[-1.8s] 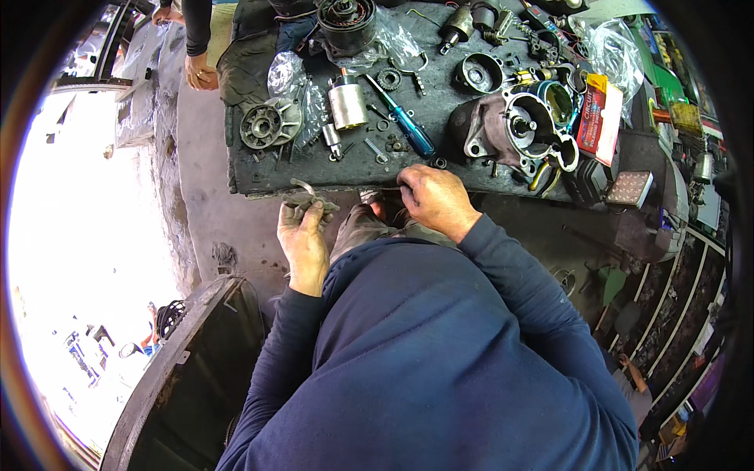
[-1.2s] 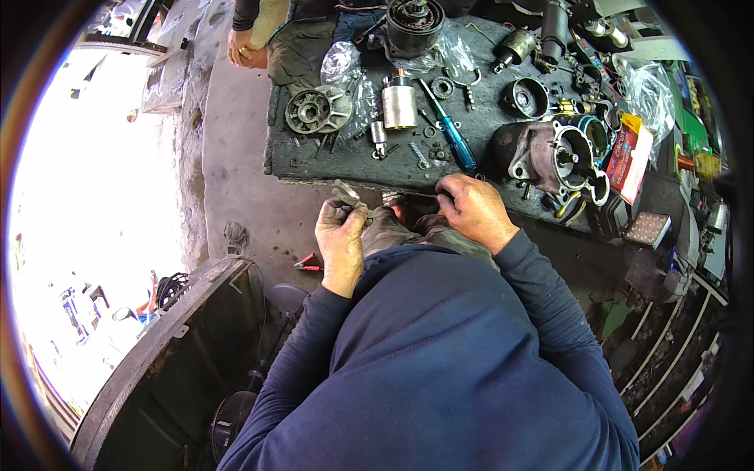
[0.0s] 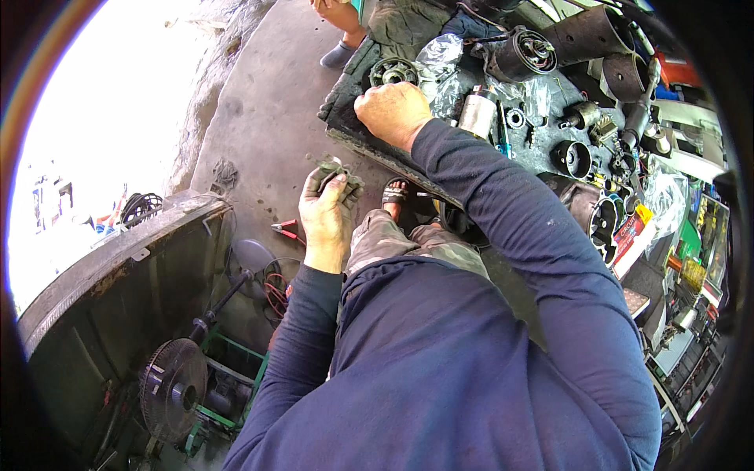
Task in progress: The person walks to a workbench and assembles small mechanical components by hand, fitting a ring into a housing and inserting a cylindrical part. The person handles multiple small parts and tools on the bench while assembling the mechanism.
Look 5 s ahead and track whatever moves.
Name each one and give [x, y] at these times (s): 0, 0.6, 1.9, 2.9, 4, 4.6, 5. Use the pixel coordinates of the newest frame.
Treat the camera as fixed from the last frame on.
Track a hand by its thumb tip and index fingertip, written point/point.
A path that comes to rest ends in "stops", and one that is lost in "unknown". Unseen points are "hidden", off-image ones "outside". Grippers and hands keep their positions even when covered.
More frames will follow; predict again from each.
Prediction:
forked metal shift lever: [336, 173] [378, 155] [376, 162] [395, 151] [445, 148] [416, 161] [405, 154]
left hand: [339, 179]/[332, 165] [382, 173]/[381, 154] [385, 182]/[381, 162] [399, 169]/[394, 148] [442, 160]/[444, 148] [413, 167]/[415, 154] [403, 162]/[404, 149]
right hand: [368, 111]/[371, 111] [400, 178]/[402, 173] [386, 181]/[391, 177] [409, 157]/[405, 158] [470, 159]/[469, 152] [521, 148]/[523, 144] [523, 145]/[537, 142]

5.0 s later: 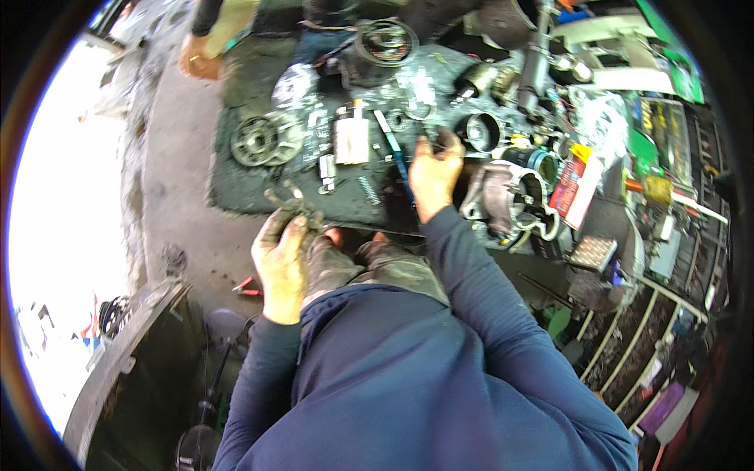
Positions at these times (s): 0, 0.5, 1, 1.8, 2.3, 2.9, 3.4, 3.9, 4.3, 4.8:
forked metal shift lever: [297, 208] [241, 236] [251, 240] [490, 216] [548, 222] [549, 213] [543, 202] [537, 200] [575, 193] [534, 236]
small metal bushing: hidden hidden hidden [495, 216] [531, 203] [526, 200] [523, 197] hidden hidden hidden
left hand: [297, 219]/[295, 202] [239, 249]/[235, 233] [244, 257]/[238, 236] [477, 215]/[486, 181] [540, 223]/[547, 198] [548, 217]/[551, 197] [536, 216]/[536, 189] [540, 205]/[534, 173] [527, 166]/[520, 126] [499, 195]/[508, 178]
right hand: [423, 139]/[437, 128] [278, 186]/[259, 171] [260, 179]/[263, 172] [522, 238]/[517, 218] [555, 226]/[552, 207] [554, 214]/[552, 199] [545, 221]/[556, 205] [530, 221]/[550, 204] [573, 210]/[573, 195] [540, 252]/[541, 244]

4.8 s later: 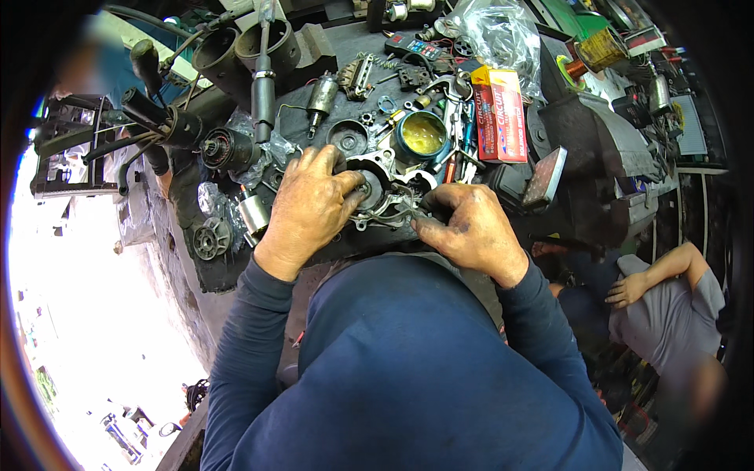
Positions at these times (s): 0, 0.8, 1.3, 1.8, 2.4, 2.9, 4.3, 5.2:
forked metal shift lever: [412, 212] [388, 206] [394, 191] [394, 187] [393, 189] [401, 187] stops
right hand: [422, 226]/[437, 213] [391, 219]/[411, 210] [401, 202]/[400, 177] [417, 206]/[396, 183] [417, 210]/[400, 188] [423, 201]/[430, 194] [421, 202]/[423, 184] [426, 200]/[422, 184]

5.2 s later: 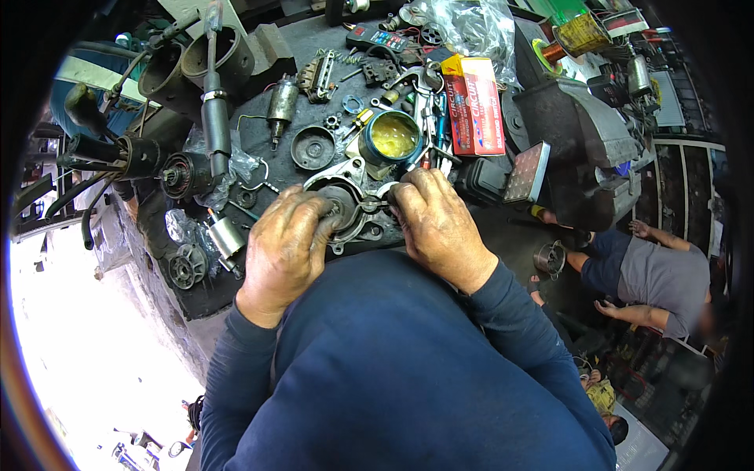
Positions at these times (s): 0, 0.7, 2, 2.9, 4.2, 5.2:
forked metal shift lever: [377, 204] [367, 203] [357, 182] [360, 209] [432, 152] [394, 121]
cast metal starter housing: [356, 208] [342, 210] [426, 262] [426, 262] [357, 207] [356, 196]
left hand: [332, 218]/[326, 205] [330, 214]/[325, 202] [354, 193]/[360, 169] [347, 211]/[351, 190] [332, 218]/[328, 196] [333, 220]/[329, 204]
right hand: [403, 210]/[398, 194] [375, 214]/[372, 187] [384, 194]/[371, 176] [369, 225]/[372, 198] [437, 164]/[448, 156] [392, 129]/[396, 113]

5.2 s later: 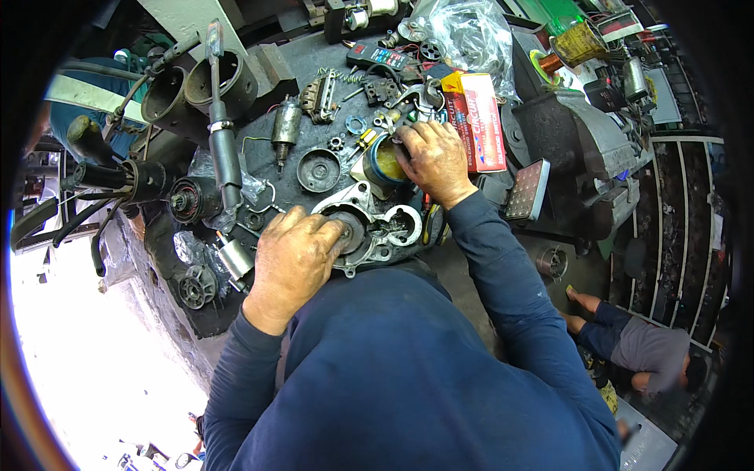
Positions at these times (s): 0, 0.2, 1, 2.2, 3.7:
forked metal shift lever: [397, 141] [408, 145] [383, 244] [372, 229] [360, 230]
cast metal starter housing: [368, 230] [372, 235] [349, 257] stops
right hand: [396, 149]/[399, 133] [412, 149]/[417, 133] [392, 258]/[404, 242] [379, 240]/[376, 217] [369, 239]/[368, 219]

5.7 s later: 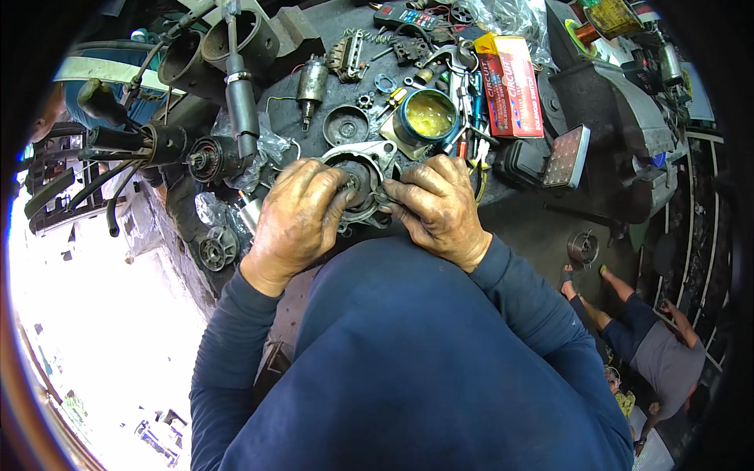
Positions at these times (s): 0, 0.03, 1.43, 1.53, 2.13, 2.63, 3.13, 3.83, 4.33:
forked metal shift lever: [382, 197] [381, 196] [380, 196] [384, 195] [381, 190] [392, 194] [399, 195] stops
cast metal starter housing: [366, 186] [366, 185] [367, 183] [369, 181] [374, 180] [380, 185] stops
round starter drive clutch: [353, 184] [353, 183] [354, 178] [355, 177] [359, 176] [367, 183] stops
left hand: [346, 192]/[344, 177] [347, 192]/[344, 176] [348, 188]/[341, 170] [350, 191]/[339, 170] [359, 181]/[337, 179] [367, 185]/[349, 187] [370, 188]/[349, 188] [363, 188]/[347, 188] [371, 189]/[346, 192]
right hand: [389, 212]/[387, 187] [389, 212]/[386, 187] [388, 210]/[385, 186] [391, 207]/[388, 183] [390, 206]/[390, 180] [402, 210]/[401, 185] [404, 205]/[404, 186] [408, 211]/[406, 191] [408, 215]/[402, 190]

